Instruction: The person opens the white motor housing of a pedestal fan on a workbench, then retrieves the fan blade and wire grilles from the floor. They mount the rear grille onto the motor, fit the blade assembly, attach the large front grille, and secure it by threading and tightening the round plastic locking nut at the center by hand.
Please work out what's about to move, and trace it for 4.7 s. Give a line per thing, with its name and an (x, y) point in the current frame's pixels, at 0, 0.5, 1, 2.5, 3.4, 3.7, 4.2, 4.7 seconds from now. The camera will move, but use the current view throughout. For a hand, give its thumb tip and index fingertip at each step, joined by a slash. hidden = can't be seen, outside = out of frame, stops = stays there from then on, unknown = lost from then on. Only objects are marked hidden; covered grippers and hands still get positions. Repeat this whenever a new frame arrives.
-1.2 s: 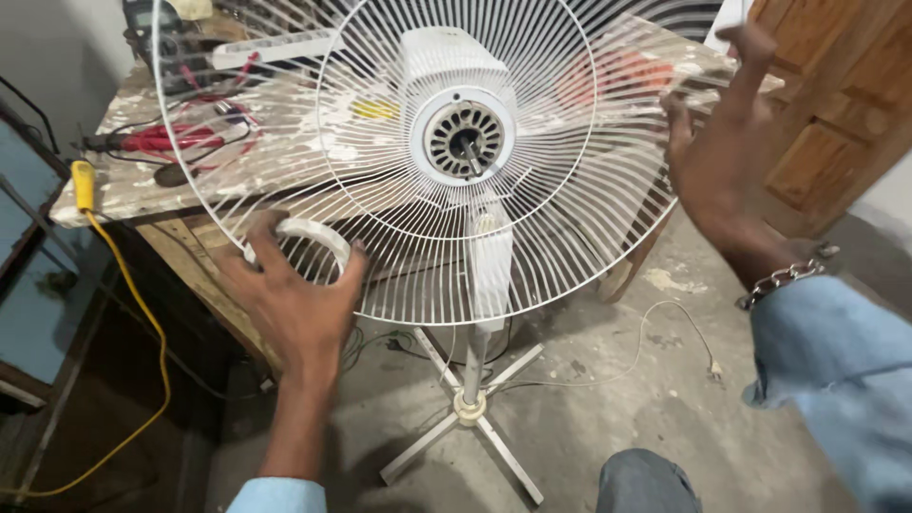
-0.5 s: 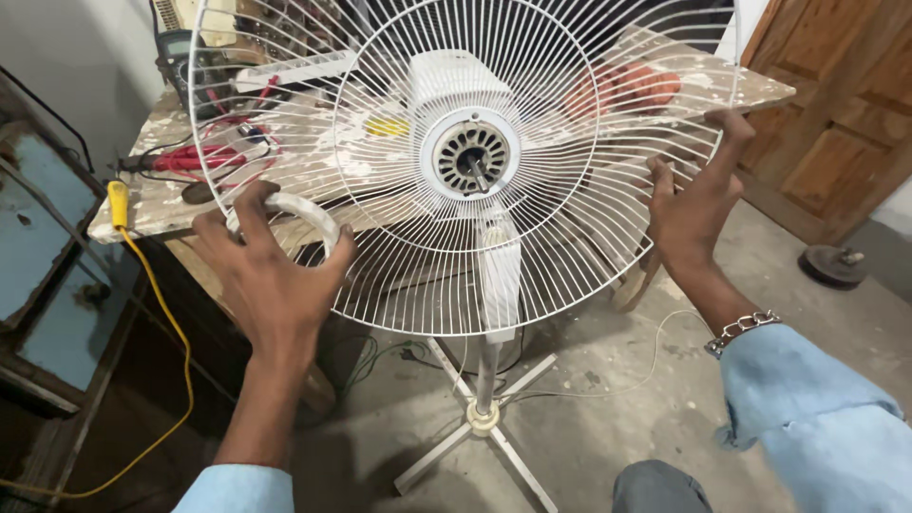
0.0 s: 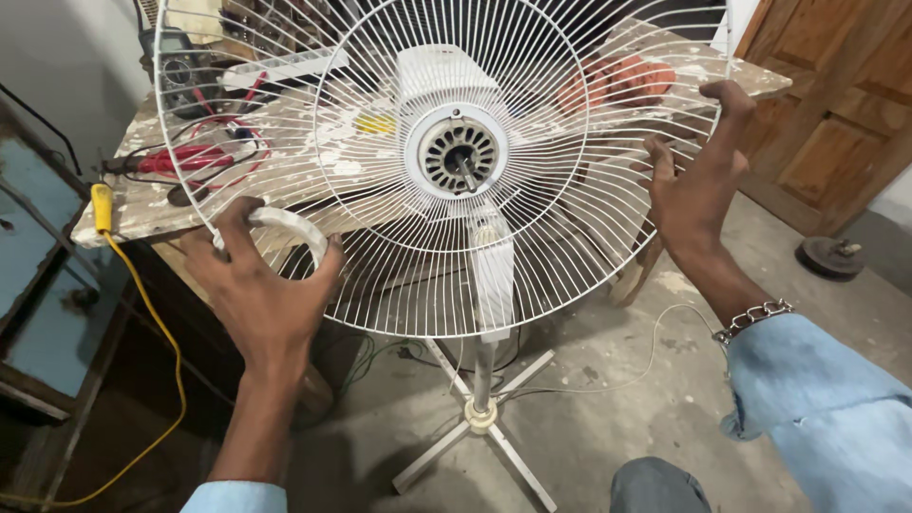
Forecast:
white wire rear fan grille: (452, 138) (447, 138) (447, 143) (466, 137) (470, 132) (471, 130) (454, 133) (452, 134)
white plastic locking ring nut: (279, 244) (281, 244) (277, 240) (496, 246) (501, 245) (491, 227) (474, 172) (451, 154)
left hand: (330, 245)/(245, 199) (329, 247)/(250, 203) (332, 244)/(249, 192) (534, 263)/(492, 191) (538, 247)/(496, 203) (541, 220)/(478, 191) (479, 162)/(434, 152) (437, 166)/(417, 137)
right hand: (647, 138)/(704, 96) (643, 131)/(700, 87) (645, 127)/(694, 74) (470, 161)/(470, 101) (453, 178)/(472, 98) (453, 178)/(472, 95) (518, 155)/(463, 100) (493, 189)/(441, 114)

